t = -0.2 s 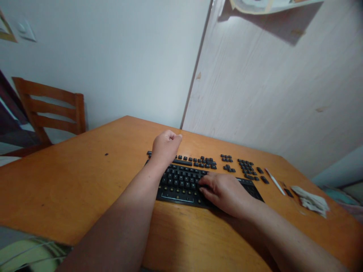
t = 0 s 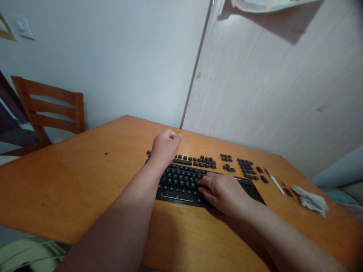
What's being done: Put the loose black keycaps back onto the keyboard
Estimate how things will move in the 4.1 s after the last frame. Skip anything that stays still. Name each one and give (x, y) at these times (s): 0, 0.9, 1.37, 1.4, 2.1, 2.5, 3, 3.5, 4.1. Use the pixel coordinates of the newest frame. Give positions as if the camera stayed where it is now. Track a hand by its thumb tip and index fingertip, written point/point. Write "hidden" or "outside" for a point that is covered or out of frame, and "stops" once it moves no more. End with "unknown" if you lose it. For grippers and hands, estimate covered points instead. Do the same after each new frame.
right hand: (203, 189)/(201, 191) (205, 204)/(196, 186) (210, 199)/(203, 190) (210, 199)/(204, 191) (211, 198)/(205, 197) (220, 174)/(216, 175) (212, 158)/(210, 157) (203, 158)/(203, 157) (203, 155)/(204, 157)

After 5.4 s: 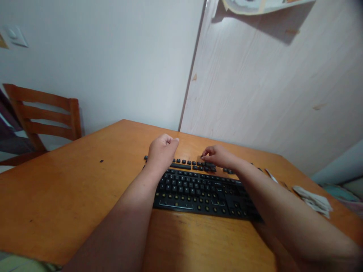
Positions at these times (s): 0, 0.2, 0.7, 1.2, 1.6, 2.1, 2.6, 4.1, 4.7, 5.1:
small black keycap: (202, 157) (204, 167) (206, 192) (205, 193) stops
right hand: (203, 160)/(204, 160) (206, 172)/(204, 171) (210, 196)/(206, 193) (209, 196)/(205, 195) (208, 195)/(210, 200) (218, 209)/(204, 189) (210, 210)/(202, 192) (226, 172)/(219, 170) (212, 162)/(209, 162) (209, 163)/(205, 162)

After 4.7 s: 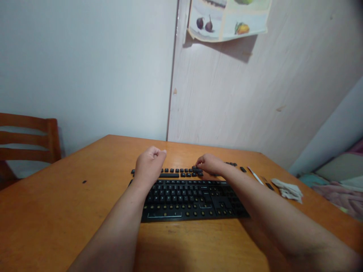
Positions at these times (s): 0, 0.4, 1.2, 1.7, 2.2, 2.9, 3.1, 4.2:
small black keycap: (194, 167) (192, 166) (192, 164) (192, 165) (192, 164) (200, 193) (199, 196) hidden
right hand: (199, 168)/(197, 168) (196, 169)/(194, 169) (194, 167)/(194, 167) (194, 167)/(193, 166) (194, 167)/(194, 166) (203, 198)/(201, 197) (202, 201)/(201, 200) unknown

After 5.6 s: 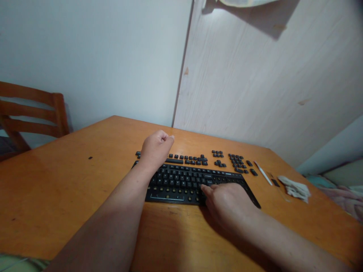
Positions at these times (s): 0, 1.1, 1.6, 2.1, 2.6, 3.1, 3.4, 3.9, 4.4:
black keycap: (202, 156) (202, 156) (202, 156) (202, 154) (202, 153) (202, 153) (207, 158) (209, 184) (207, 185)
right hand: (210, 197)/(206, 197) (218, 170)/(214, 171) (205, 154)/(209, 157) (201, 153)/(206, 154) (203, 157)/(202, 155) (203, 155)/(204, 154) (208, 161)/(207, 161) (212, 188)/(210, 188) (210, 189)/(213, 193)

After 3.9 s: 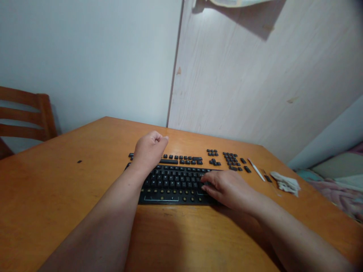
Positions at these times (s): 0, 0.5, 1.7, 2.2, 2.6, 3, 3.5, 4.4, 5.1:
left hand: (167, 138)/(162, 146) (167, 138)/(162, 147) (168, 139)/(163, 147) (168, 139)/(162, 147) (168, 139)/(162, 147) (167, 139)/(162, 147) (166, 138)/(161, 146) (136, 126)/(134, 134) (121, 140)/(115, 146)
right hand: (206, 188)/(205, 187) (205, 188)/(208, 193) (211, 204)/(199, 184) (213, 196)/(205, 187) (210, 198)/(207, 198) (210, 198)/(207, 199) (208, 194)/(198, 188) (236, 149)/(225, 152) (235, 162)/(228, 166)

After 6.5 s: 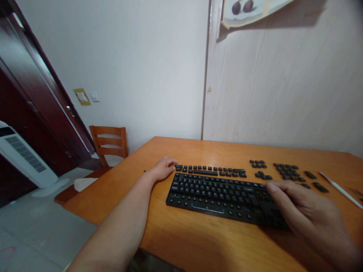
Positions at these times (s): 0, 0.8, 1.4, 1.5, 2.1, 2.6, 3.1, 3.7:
wide black Shift keycap: (179, 165) (177, 162) (178, 167) (178, 168) (177, 174) (175, 178) (170, 189) (162, 197)
left hand: (175, 169)/(178, 165) (176, 165)/(177, 165) (181, 168)/(183, 168) (181, 170)/(183, 170) (182, 176)/(186, 174) (181, 180)/(184, 180) (177, 177)/(181, 173) (175, 189)/(176, 181)
right hand: (270, 193)/(265, 193) (261, 190)/(259, 193) (213, 183)/(211, 183) (203, 177)/(202, 176) (191, 174)/(192, 173) (190, 179)/(192, 178) (186, 188)/(187, 187) (181, 197)/(184, 197)

